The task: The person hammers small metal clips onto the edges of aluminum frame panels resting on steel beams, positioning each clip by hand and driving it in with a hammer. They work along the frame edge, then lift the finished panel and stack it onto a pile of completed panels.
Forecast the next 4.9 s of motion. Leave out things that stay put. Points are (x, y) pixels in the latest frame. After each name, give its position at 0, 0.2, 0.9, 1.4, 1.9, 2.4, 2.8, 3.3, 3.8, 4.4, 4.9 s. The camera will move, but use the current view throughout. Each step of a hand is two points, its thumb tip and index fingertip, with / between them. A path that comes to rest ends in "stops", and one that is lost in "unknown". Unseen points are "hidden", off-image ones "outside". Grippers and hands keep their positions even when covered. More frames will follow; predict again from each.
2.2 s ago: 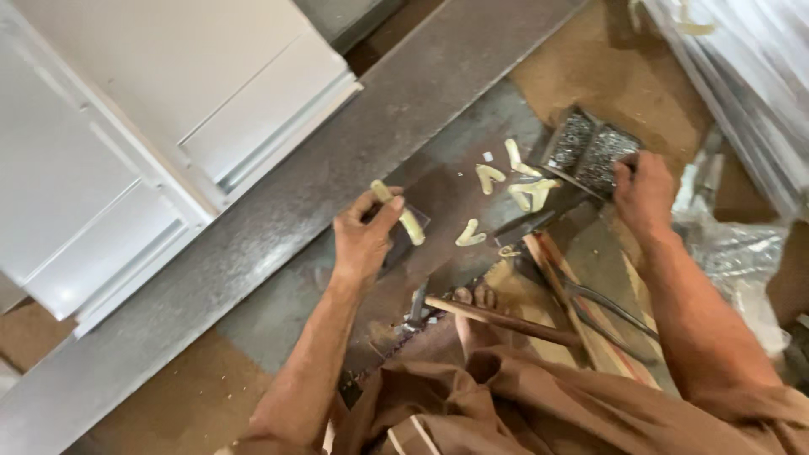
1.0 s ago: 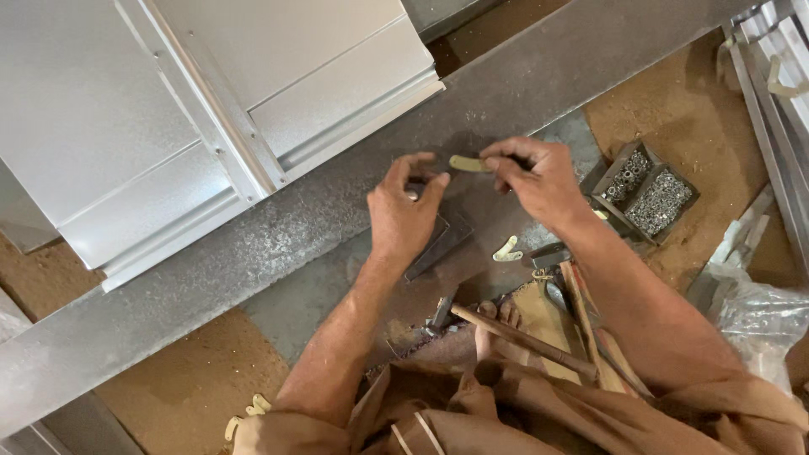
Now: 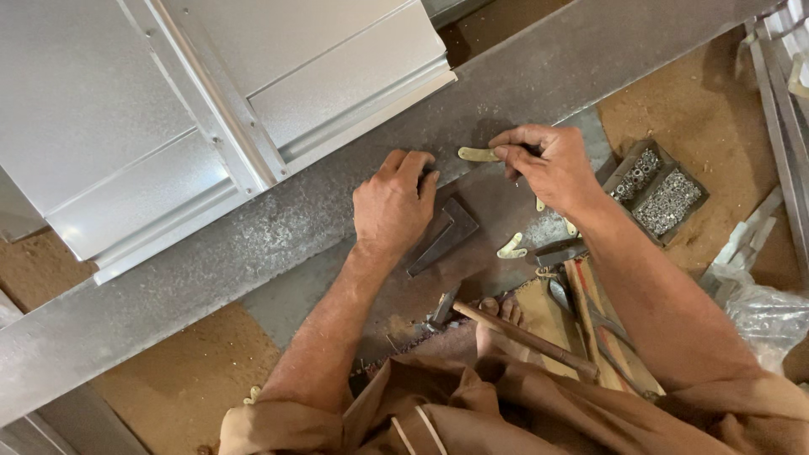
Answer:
curved brass hinged clip: (483, 154) (482, 154) (484, 126) (463, 102) (443, 92) (455, 79) (459, 77) (465, 75) (466, 79) (466, 101) (466, 101)
steel punch: hidden hidden hidden hidden hidden hidden hidden hidden (368, 61) (393, 52) (413, 41)
large long-headed wooden-handled hammer: (576, 291) (576, 291) (576, 291) (576, 291) (576, 291) (576, 291) (576, 291) (576, 291) (576, 291) (583, 283) (577, 179)
left hand: (433, 175)/(427, 163) (435, 174)/(427, 160) (442, 148)/(441, 145) (385, 128)/(372, 131) (384, 127)/(373, 129) (382, 130)/(373, 130) (379, 132)/(372, 129) (379, 129)/(360, 113) (394, 69)/(384, 37) (411, 59)/(398, 35) (426, 51)/(408, 28)
right hand: (501, 150)/(493, 146) (500, 150)/(493, 146) (493, 133)/(489, 111) (486, 106)/(472, 97) (464, 92)/(456, 82) (458, 94)/(453, 79) (452, 95)/(450, 83) (465, 95)/(464, 73) (474, 103)/(474, 78) (583, 308)/(602, 296) (601, 229)/(607, 195)

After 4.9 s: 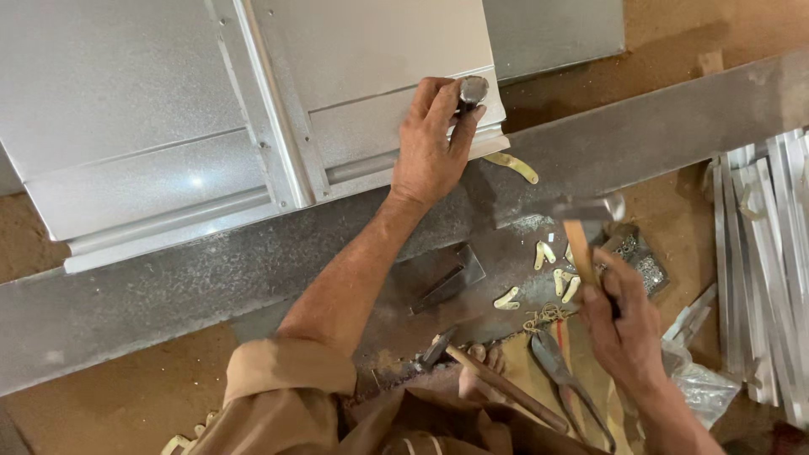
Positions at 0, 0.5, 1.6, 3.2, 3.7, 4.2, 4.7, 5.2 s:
steel punch: (469, 97) (467, 97) (493, 138) hidden hidden (436, 108) (447, 86) (445, 86)
large long-headed wooden-handled hammer: (582, 250) (545, 173) (612, 154) (535, 302) stops
small wooden-handled hammer: (489, 377) (489, 377) (489, 377) (500, 318) (516, 330) stops
left hand: (479, 109)/(467, 85) (477, 111)/(467, 88) (489, 152)/(492, 126) unknown
right hand: (592, 297)/(599, 268) (553, 221)/(555, 181) (622, 220)/(637, 173) (480, 327)/(488, 305) (433, 359)/(421, 342) (453, 328)/(459, 322) (499, 141)/(493, 134) (488, 147)/(478, 139)

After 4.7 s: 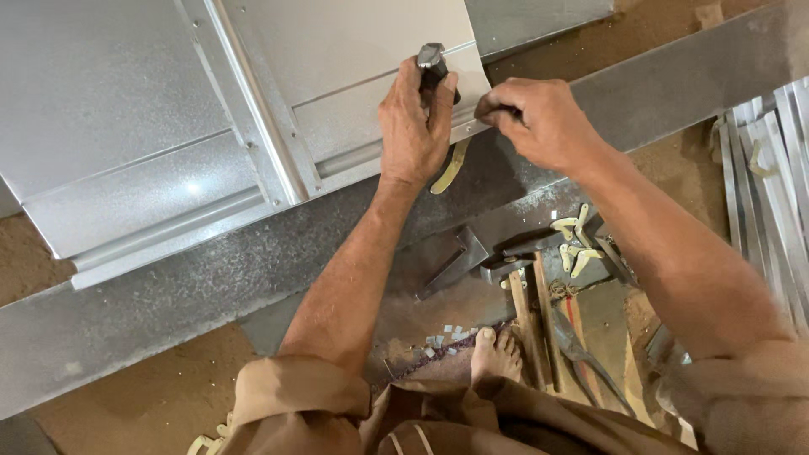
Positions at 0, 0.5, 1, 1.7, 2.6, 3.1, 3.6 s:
steel punch: (432, 67) (431, 68) (457, 90) (469, 102) (464, 121) (464, 115) (463, 94)
large long-headed wooden-handled hammer: (541, 281) (541, 281) (541, 281) (545, 268) (562, 140) (562, 139) (605, 124)
left hand: (451, 77)/(436, 70) (451, 77)/(433, 74) (474, 102)/(458, 87) (480, 122)/(469, 96) (473, 124)/(468, 98) (472, 121)/(472, 93) (467, 116)/(466, 90)
right hand: (492, 119)/(486, 112) (482, 126)/(471, 119) (529, 109)/(517, 100) (550, 297)/(559, 292) (558, 162)/(581, 176) (573, 164)/(583, 175) (598, 174)/(603, 190)

